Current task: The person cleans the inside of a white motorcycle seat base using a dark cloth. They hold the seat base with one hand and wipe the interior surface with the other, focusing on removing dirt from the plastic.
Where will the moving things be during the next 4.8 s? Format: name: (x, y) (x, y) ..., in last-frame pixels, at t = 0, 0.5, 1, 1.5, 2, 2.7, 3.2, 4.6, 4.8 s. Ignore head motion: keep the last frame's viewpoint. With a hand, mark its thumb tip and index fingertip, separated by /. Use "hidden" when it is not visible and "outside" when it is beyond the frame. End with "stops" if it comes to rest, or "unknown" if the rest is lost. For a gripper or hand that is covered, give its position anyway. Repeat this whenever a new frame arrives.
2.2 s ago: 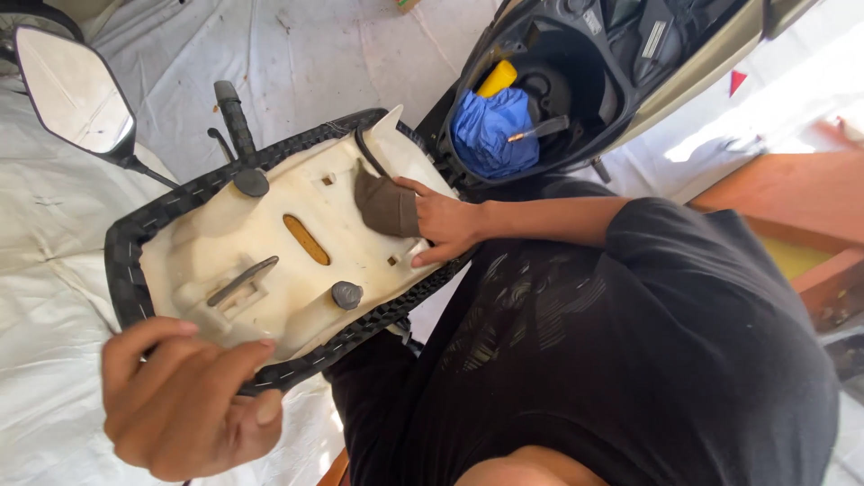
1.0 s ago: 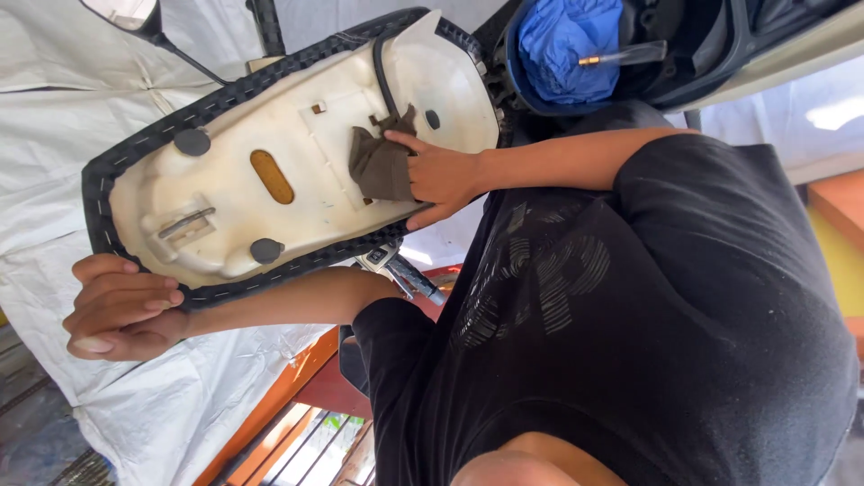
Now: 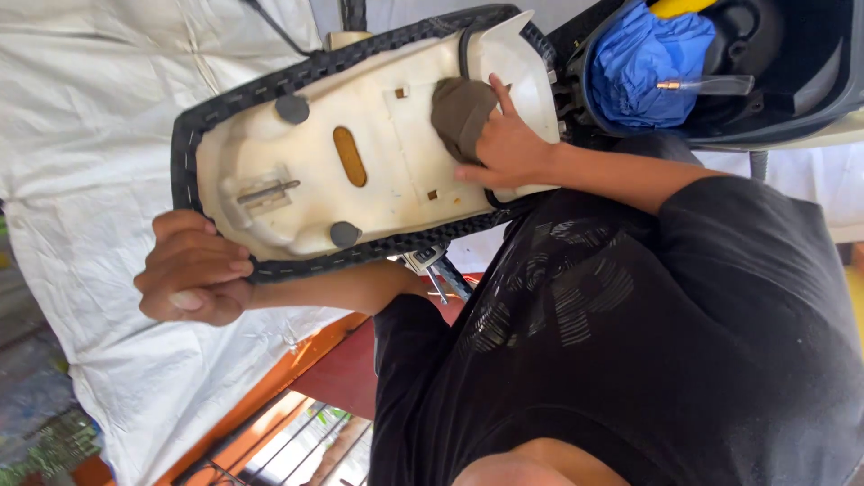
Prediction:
dark brown cloth: (462, 116) (440, 174) (444, 152) (449, 161) (441, 197) (427, 171) (433, 133) (450, 132) (420, 149)
white motorcycle seat base with black trim: (362, 151) (333, 185) stops
left hand: (168, 349)/(220, 305) (189, 346)/(231, 303) (189, 337)/(233, 301) (187, 353)/(239, 310) (192, 353)/(235, 315) (195, 358)/(236, 317) (186, 350)/(224, 309) (186, 351)/(227, 310) (193, 358)/(234, 317)
right hand: (461, 175)/(510, 158) (459, 243)/(460, 196) (443, 195)/(434, 151) (450, 217)/(434, 169) (455, 251)/(426, 221) (434, 227)/(410, 180) (426, 171)/(415, 134) (445, 168)/(458, 151) (419, 201)/(402, 155)

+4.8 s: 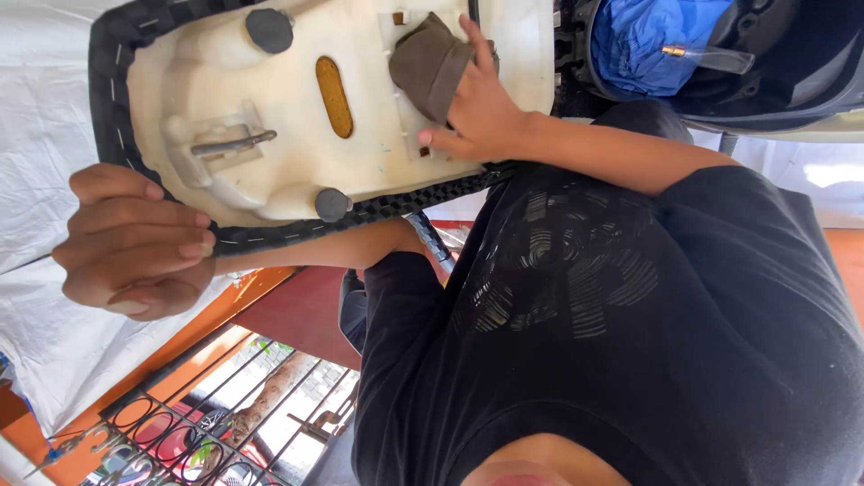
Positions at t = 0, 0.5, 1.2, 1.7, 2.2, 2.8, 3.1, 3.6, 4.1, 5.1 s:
dark brown cloth: (431, 66) (445, 37) (459, 32) (451, 30) (434, 21) (451, 109) (452, 105) (447, 116) (449, 84) (468, 74)
white motorcycle seat base with black trim: (335, 97) (330, 97) (325, 95) (325, 101) (320, 99) (313, 109) (320, 114) (309, 122) (310, 119) (315, 114)
left hand: (131, 316)/(187, 261) (111, 308)/(174, 251) (113, 308)/(170, 249) (119, 307)/(169, 247) (109, 304)/(173, 243) (105, 288)/(175, 243) (126, 287)/(195, 247) (111, 301)/(177, 251) stops
right hand: (420, 133)/(405, 70) (456, 74)/(477, 40) (457, 66)/(463, 33) (450, 71)/(466, 41) (451, 79)/(435, 45) (466, 179)/(481, 160) (460, 157)/(466, 120) (461, 187)/(452, 143) (451, 135)/(454, 88) (473, 119)/(490, 81)

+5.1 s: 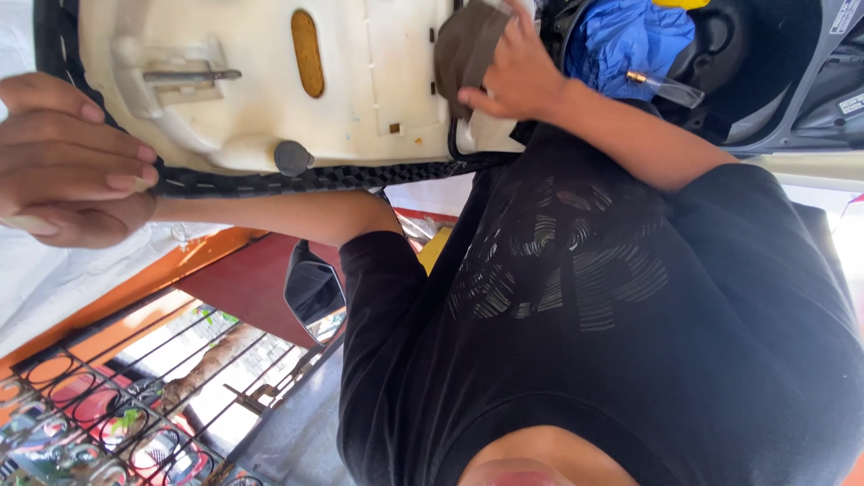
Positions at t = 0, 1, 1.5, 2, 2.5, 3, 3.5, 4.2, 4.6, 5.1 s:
dark brown cloth: (467, 53) (468, 56) (454, 69) (444, 64) (422, 79) (415, 46) (418, 18) (413, 2) (420, 1) (435, 22)
white motorcycle seat base with black trim: (308, 55) (308, 53) (310, 56) (307, 52) (301, 48) (301, 46) (293, 42) (295, 43) stops
left hand: (30, 236)/(126, 193) (39, 228)/(129, 192) (49, 236)/(141, 194) (26, 223)/(123, 185) (25, 234)/(124, 186) (32, 214)/(116, 171) (18, 226)/(109, 176) (21, 217)/(120, 170) (33, 228)/(118, 175) (42, 222)/(129, 177)
right hand: (467, 100)/(488, 64) (464, 103)/(474, 55) (455, 139)/(449, 84) (435, 128)/(433, 63) (437, 153)/(448, 108) (419, 114)/(406, 62) (411, 108)/(468, 87) (397, 53)/(446, 36) (399, 71)/(445, 51) (413, 103)/(406, 36)

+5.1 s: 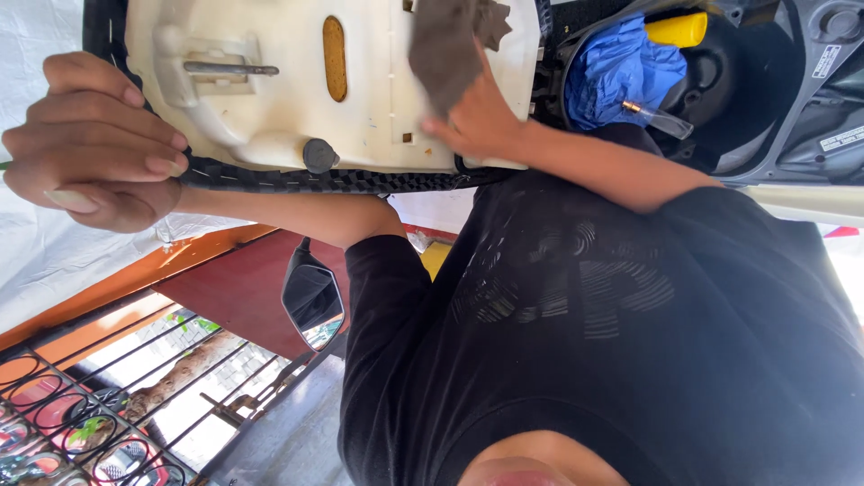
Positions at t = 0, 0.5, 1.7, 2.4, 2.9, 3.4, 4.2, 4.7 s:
dark brown cloth: (448, 47) (446, 45) (449, 62) (437, 34) (446, 41) (441, 40) (440, 77) (437, 106)
white motorcycle seat base with black trim: (335, 59) (331, 66) (324, 76) (324, 71) (332, 81) (329, 79) (334, 85) (337, 84)
left hand: (73, 211)/(155, 174) (62, 228)/(142, 184) (65, 228)/(151, 184) (62, 239)/(146, 190) (77, 241)/(159, 194) (61, 234)/(157, 186) (41, 238)/(131, 202) (154, 198)/(114, 192)
right hand: (423, 121)/(420, 59) (420, 117)/(421, 52) (419, 109)/(419, 54) (419, 84)/(414, 36) (427, 85)/(435, 55) (426, 64)/(446, 54) (442, 122)/(482, 108) (442, 160)/(434, 121)

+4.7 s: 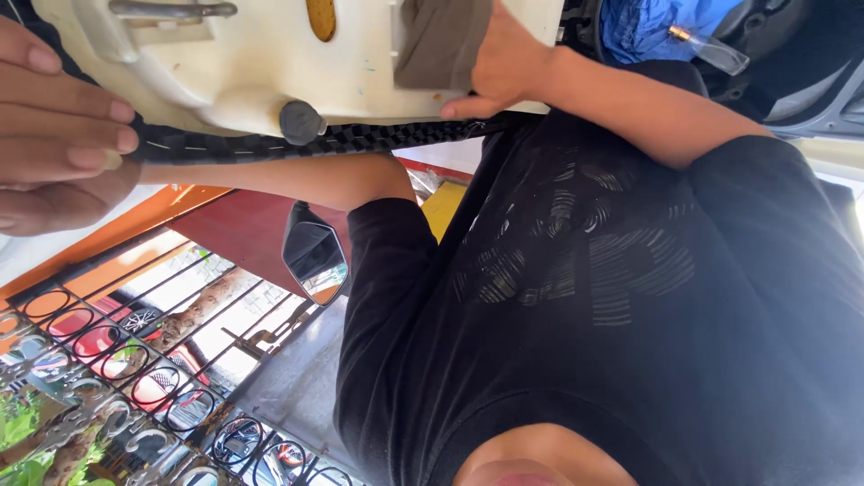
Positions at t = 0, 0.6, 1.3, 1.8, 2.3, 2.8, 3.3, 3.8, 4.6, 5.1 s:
dark brown cloth: (443, 43) (452, 36) (467, 29) outside outside (454, 3) outside outside (435, 7) (447, 46)
white motorcycle seat base with black trim: (321, 16) (326, 20) (292, 16) (249, 12) outside outside outside outside (274, 21) (260, 84)
left hand: (118, 158)/(67, 153) (141, 148)/(86, 144) unknown
right hand: (448, 110)/(440, 62) (463, 94)/(448, 54) (460, 45)/(460, 23) (437, 38)/outside (429, 95)/(427, 10) (421, 65)/outside (434, 17)/outside (428, 0)/outside (419, 49)/(424, 24) (430, 103)/(412, 49)

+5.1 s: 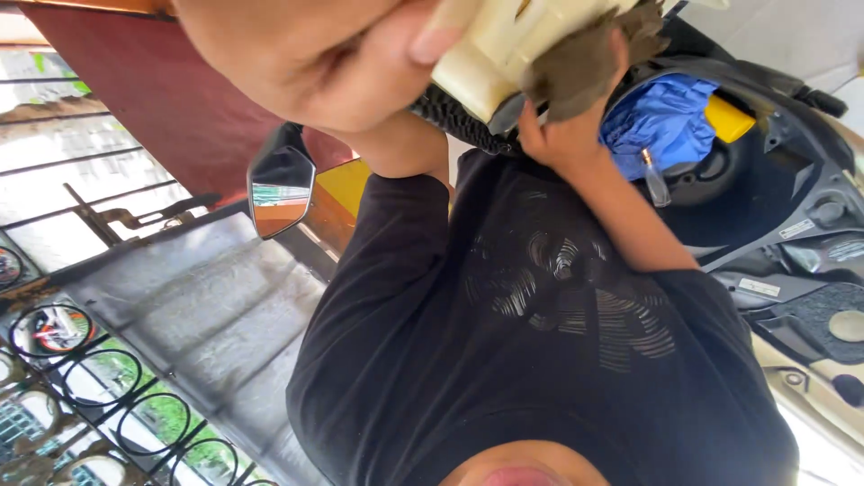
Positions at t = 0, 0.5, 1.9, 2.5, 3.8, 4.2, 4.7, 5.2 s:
dark brown cloth: (583, 68) (594, 58) (622, 50) (589, 74) (610, 48) (610, 50) (597, 58) (570, 90)
white motorcycle seat base with black trim: (537, 18) (491, 78) outside outside outside outside outside outside
right hand: (522, 100)/(559, 49) (527, 97)/(587, 16) (572, 68)/(591, 37) (543, 118)/(565, 68) (559, 84)/(581, 37) (549, 92)/(581, 30) (531, 135)/(602, 48) (521, 136)/(545, 64)

